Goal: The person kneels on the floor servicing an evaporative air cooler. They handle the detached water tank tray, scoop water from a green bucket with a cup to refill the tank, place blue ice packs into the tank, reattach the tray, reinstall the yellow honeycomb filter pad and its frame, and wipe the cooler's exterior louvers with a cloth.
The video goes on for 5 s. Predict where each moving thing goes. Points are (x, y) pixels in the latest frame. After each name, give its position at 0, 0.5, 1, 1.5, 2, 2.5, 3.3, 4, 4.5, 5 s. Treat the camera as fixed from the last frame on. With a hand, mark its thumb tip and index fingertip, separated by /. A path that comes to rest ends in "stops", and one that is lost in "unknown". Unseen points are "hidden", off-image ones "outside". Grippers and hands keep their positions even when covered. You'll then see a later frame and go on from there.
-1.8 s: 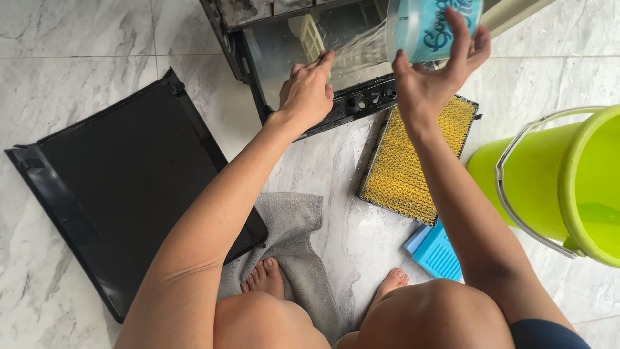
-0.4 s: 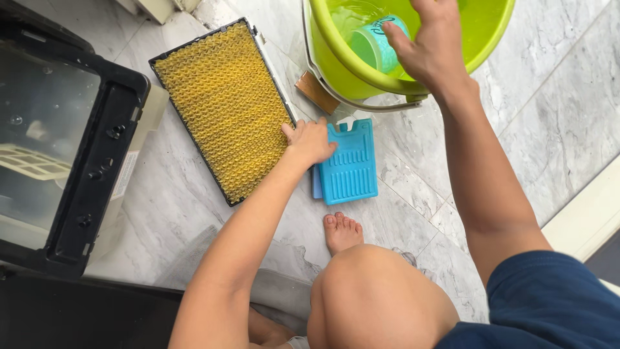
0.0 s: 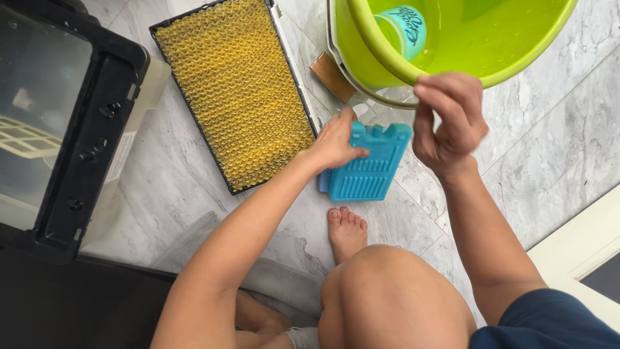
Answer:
turquoise ribbed ice pack: (368, 163) (316, 118) (74, 112) (37, 57) (43, 50) (36, 71) (25, 66) stops
light blue dimpled ice pack: (325, 181) (325, 181) (325, 181) (325, 181) (325, 181) (325, 181) (360, 151) (126, 139) outside outside
left hand: (365, 153)/(351, 118) (279, 89)/(263, 78) (86, 102)/(100, 83) (106, 94)/(67, 75) (118, 61)/(93, 54) (136, 63)/(119, 67) (361, 188)/(335, 152) (180, 162)/(143, 137) (80, 168)/(74, 155) (88, 161)/(42, 139)
right hand: (420, 96)/(416, 86) (399, 120)/(370, 110) (197, 14)/(202, 40) outside outside/(121, 7) outside (376, 154)/(386, 139) (212, 109)/(200, 38) (30, 135)/(26, 88) (25, 110)/(9, 73)

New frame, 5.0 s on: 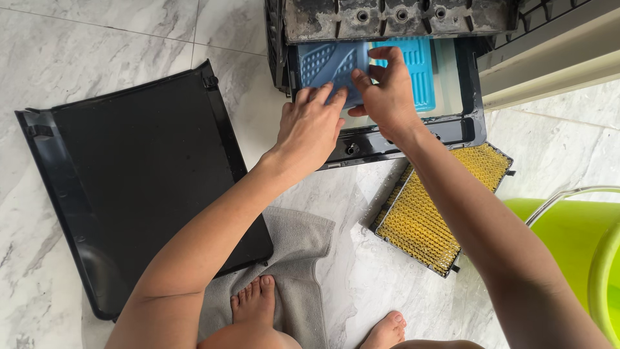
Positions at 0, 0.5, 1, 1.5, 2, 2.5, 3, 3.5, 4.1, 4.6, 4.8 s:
translucent teal plastic cup: (616, 276) (616, 276) (616, 276) (616, 276) (616, 276) (616, 276) (616, 276) (598, 250) (561, 287) outside outside
light blue dimpled ice pack: (332, 71) (326, 68) (355, 79) (355, 86) (430, 77) (397, 74) stops
lime green bucket: (576, 257) (576, 257) (576, 257) (576, 257) (576, 257) (576, 257) (576, 257) (567, 274) (568, 325) (606, 319) (604, 285)
left hand: (340, 122)/(341, 88) (333, 121)/(336, 75) (365, 123)/(365, 95) (345, 91)/(327, 58) (378, 143)/(369, 106) (360, 157)/(360, 119) (470, 228)/(489, 206) (507, 261)/(509, 222) (485, 296)/(494, 252) (522, 270)/(538, 218) (533, 254)/(531, 202)
right hand: (355, 70)/(370, 50) (351, 92)/(360, 62) (381, 99)/(389, 70) (399, 87)/(388, 78) (471, 81)/(465, 67) (430, 81)/(432, 67) (582, 249)/(603, 260) (543, 235)/(553, 227) (475, 273)/(531, 262) (555, 283)/(542, 267) outside

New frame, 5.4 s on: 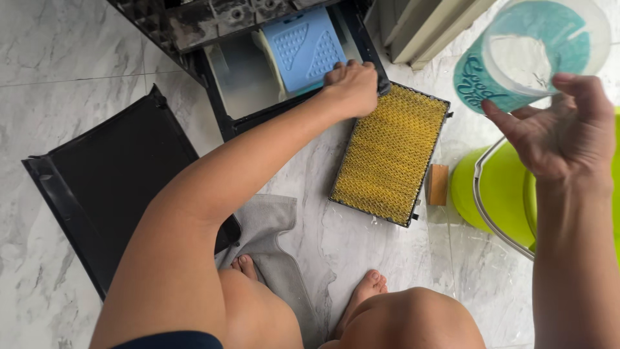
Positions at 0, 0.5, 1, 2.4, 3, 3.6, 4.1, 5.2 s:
translucent teal plastic cup: (531, 56) (405, 28) (393, 33) outside (499, 206) (611, 124) (401, 29) (541, 192)
left hand: (363, 98)/(362, 75) (350, 68)/(349, 55) (388, 113)/(395, 115) (519, 176)/(537, 149) (510, 212)/(528, 175) (350, 87)/(345, 63) (346, 106)/(339, 78) (463, 181)/(462, 153)
right hand: (560, 84)/(542, 69) (421, 41)/(438, 9) (405, 39)/outside (615, 152)/outside (483, 203)/(496, 186) (593, 119)/(578, 109) (405, 40)/(444, 1) (527, 190)/(582, 185)

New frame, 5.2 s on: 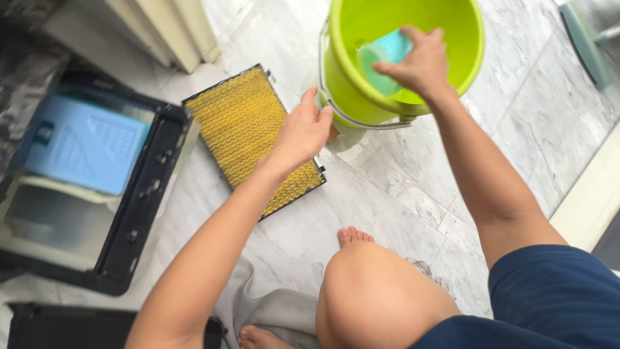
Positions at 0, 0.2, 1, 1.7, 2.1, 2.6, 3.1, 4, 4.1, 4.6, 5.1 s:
translucent teal plastic cup: (386, 60) (369, 85) (500, 122) hidden hidden hidden hidden hidden hidden hidden hidden
lime green bucket: (402, 53) (394, 57) (528, 132) (599, 175) hidden hidden hidden hidden hidden hidden hidden
black-rimmed water tank tray: (87, 184) (87, 184) (87, 184) (87, 184) (87, 184) (87, 184) (98, 183) (96, 184) (96, 182) (114, 168) (93, 165)
left hand: (326, 112)/(308, 90) (357, 86)/(320, 64) (490, 138)/(441, 114) (416, 143)/(452, 108) (222, 136)/(211, 106) (179, 247)/(38, 271) (182, 261)/(27, 275) (157, 273)/outside (156, 273)/outside (203, 207)/(123, 192) (171, 139)/(140, 123)
right hand: (374, 70)/(401, 31) (364, 91)/(378, 62) (457, 160)/(467, 131) (463, 155)/(468, 135) (251, 133)/(232, 93) (162, 64)/(147, 23) (161, 80)/(135, 35) (231, 115)/(139, 40) (230, 118)/(134, 42) (165, 77)/(139, 52) (156, 32)/(130, 53)

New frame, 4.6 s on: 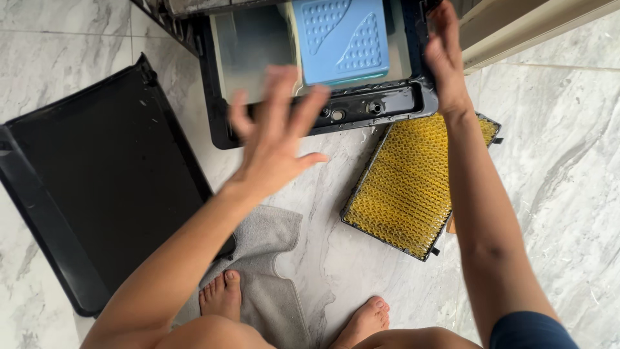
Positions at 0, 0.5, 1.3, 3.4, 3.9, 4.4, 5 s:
black-rimmed water tank tray: (318, 63) (317, 46) (318, 36) hidden hidden hidden (267, 9)
left hand: (321, 158)/(311, 91) (367, 90)/(370, 55) (249, 108)/(183, 17) unknown
right hand: (436, 51)/(436, 8) (483, 17)/(438, 4) (406, 75)/(436, 7) unknown

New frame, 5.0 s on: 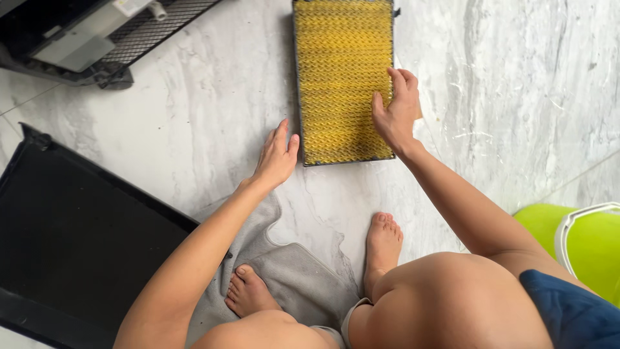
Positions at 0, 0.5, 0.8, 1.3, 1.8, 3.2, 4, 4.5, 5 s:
yellow honeycomb filter pad in black frame: (344, 80) (346, 61) (445, 22) outside outside (543, 10) (217, 15) (164, 19) (206, 62)
left hand: (295, 136)/(285, 119) (327, 107)/(295, 75) (441, 29)/outside outside outside (391, 16)/outside (184, 177)/outside (102, 116)/(106, 81) (91, 146)/(101, 113)
right hand: (371, 93)/(380, 71) (385, 69)/(380, 58) (403, 139)/(462, 70) outside outside outside/(606, 43) (293, 79)/outside unknown

